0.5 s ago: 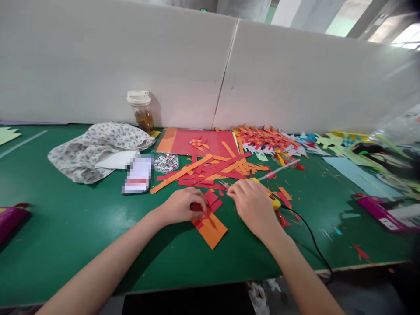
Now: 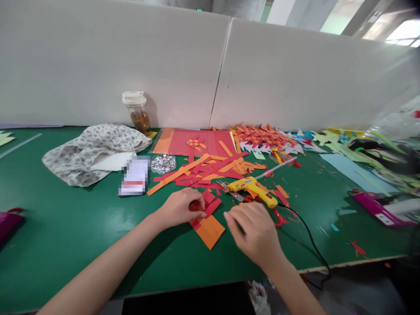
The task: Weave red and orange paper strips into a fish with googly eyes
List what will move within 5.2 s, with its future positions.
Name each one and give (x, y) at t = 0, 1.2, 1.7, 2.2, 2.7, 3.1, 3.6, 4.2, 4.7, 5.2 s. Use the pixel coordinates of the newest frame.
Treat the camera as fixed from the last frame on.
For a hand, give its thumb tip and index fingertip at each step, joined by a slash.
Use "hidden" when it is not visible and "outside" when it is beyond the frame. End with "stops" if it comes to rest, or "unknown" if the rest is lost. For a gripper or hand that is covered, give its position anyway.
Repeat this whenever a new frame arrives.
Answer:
woven red and orange paper piece: (207, 220) (205, 219) (207, 220) (207, 219) (205, 217) (206, 217) (208, 208) (203, 218) (214, 212) (217, 216)
left hand: (207, 215)/(203, 209) (208, 217)/(202, 209) (210, 211)/(203, 209) (207, 208)/(203, 207) (200, 196)/(200, 196) (205, 205)/(196, 203) (205, 203)/(205, 203) (198, 194)/(201, 195) (204, 215)/(213, 207) (207, 210)/(213, 210)
right hand: (229, 215)/(228, 219) (214, 229)/(205, 214) (221, 224)/(211, 208) (222, 224)/(211, 208) (214, 229)/(211, 221) (215, 229)/(212, 219) (233, 220)/(227, 217) (221, 237)/(209, 231) (225, 229)/(217, 229) (247, 201)/(255, 186)

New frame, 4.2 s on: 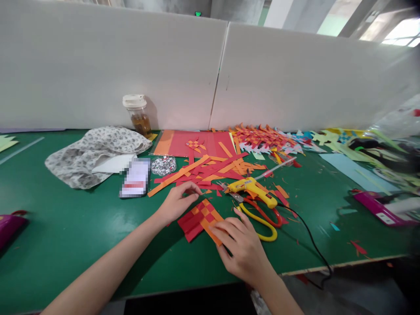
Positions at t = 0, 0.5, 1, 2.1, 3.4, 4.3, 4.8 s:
yellow hot glue gun: (250, 187) (250, 187) (250, 187) (232, 190) (217, 175) (223, 177) (223, 177)
woven red and orange paper piece: (203, 219) (214, 212) (217, 217) (215, 216) (219, 221) stops
left hand: (198, 195)/(201, 195) (204, 216)/(213, 208) (207, 211)/(213, 211) (208, 193)/(205, 192) (221, 175)/(222, 177) (231, 184)/(231, 182) (230, 182)/(230, 180)
right hand: (221, 238)/(209, 231) (224, 229)/(217, 229) (246, 201)/(255, 187) (233, 202)/(242, 190) (237, 183)/(238, 178) (251, 171)/(253, 178) (252, 171)/(242, 176)

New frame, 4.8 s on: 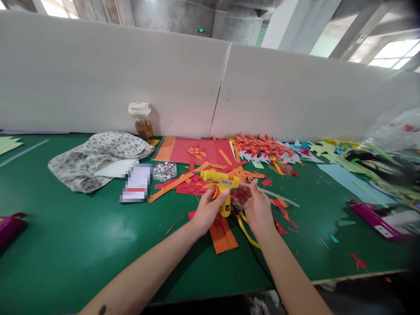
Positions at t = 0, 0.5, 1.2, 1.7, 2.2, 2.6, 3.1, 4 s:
yellow hot glue gun: (223, 185) (245, 191) (258, 210) (247, 218) (245, 215) (242, 214) stops
left hand: (230, 190)/(230, 188) (242, 230)/(244, 201) (197, 222)/(199, 221) (200, 212)/(197, 214) (202, 216)/(204, 218) (202, 214)/(201, 217) stops
right hand: (251, 180)/(241, 184) (235, 199)/(238, 193) (244, 219)/(257, 224) (243, 229)/(252, 225) (242, 227)/(251, 219) (241, 226)/(249, 218) (243, 226)/(248, 218) (237, 228)/(249, 220)

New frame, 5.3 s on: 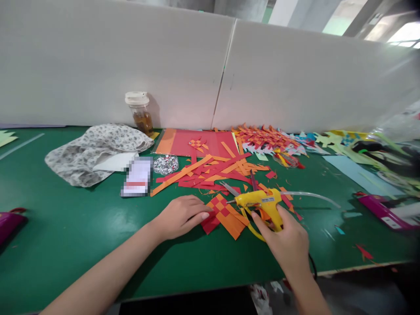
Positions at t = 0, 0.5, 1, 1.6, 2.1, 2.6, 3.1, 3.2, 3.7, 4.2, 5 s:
yellow hot glue gun: (264, 200) (262, 199) (263, 198) (282, 199) (282, 202) (259, 208) (279, 204) (284, 204) (284, 205) (279, 206) (260, 205)
left hand: (207, 214)/(212, 214) (208, 222)/(215, 218) (208, 225)/(215, 219) (204, 212)/(204, 210) (233, 232)/(217, 217) (218, 209)/(218, 213) (224, 208)/(217, 212) (230, 213)/(220, 211) (231, 205)/(224, 212) (236, 219)/(223, 213) (228, 195)/(222, 204)
right hand: (254, 213)/(267, 214) (253, 211)/(264, 211) (255, 210)/(266, 210) (269, 209)/(281, 217) (271, 212)/(282, 215) (256, 219)/(268, 213) (270, 215)/(281, 216) (272, 215)/(284, 217) (275, 216)/(287, 215) (271, 216)/(282, 214) (262, 215)/(268, 209)

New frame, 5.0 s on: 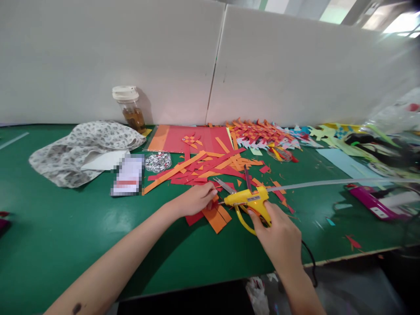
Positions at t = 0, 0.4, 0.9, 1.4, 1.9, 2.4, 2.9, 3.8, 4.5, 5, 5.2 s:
yellow hot glue gun: (252, 199) (251, 199) (250, 197) (252, 198) (255, 198) (257, 200) (269, 194) (269, 194) (272, 191) (262, 185) (262, 186)
left hand: (219, 191)/(213, 200) (219, 191)/(214, 200) (218, 190)/(213, 200) (218, 190)/(213, 200) (218, 190)/(212, 200) (220, 189)/(213, 200) (219, 203)/(215, 200) (228, 214)/(216, 201) (189, 185)/(182, 189) (201, 203)/(192, 201) (205, 202)/(196, 199)
right hand: (253, 209)/(260, 203) (259, 211)/(260, 203) (254, 208)/(260, 201) (253, 207)/(262, 201) (256, 208)/(264, 202) (256, 211)/(265, 204) (260, 204)/(270, 204) (260, 204)/(271, 201) (263, 200)/(276, 198) (259, 191)/(271, 181) (234, 202)/(242, 187)

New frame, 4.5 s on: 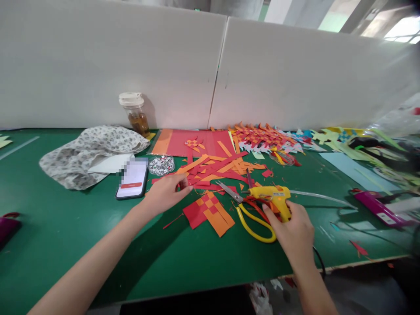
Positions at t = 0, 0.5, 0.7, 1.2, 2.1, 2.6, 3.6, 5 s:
yellow hot glue gun: (274, 195) (264, 189) stops
woven red and orange paper piece: (209, 211) (210, 211) (215, 209) (209, 200) (212, 202) (202, 183) (216, 202) (225, 204)
left hand: (192, 188)/(186, 192) (204, 207)/(195, 204) (208, 206)/(199, 202) (202, 195)/(193, 191) (205, 199)/(195, 194) (192, 182)/(189, 171) (206, 198)/(205, 185) (210, 211)/(208, 195)
right hand: (265, 205)/(278, 202) (261, 195)/(273, 186) (236, 206)/(245, 191) (236, 203)/(241, 194) (233, 200)/(238, 188) (282, 203)/(285, 193) (224, 202)/(233, 188) (227, 206)/(244, 187)

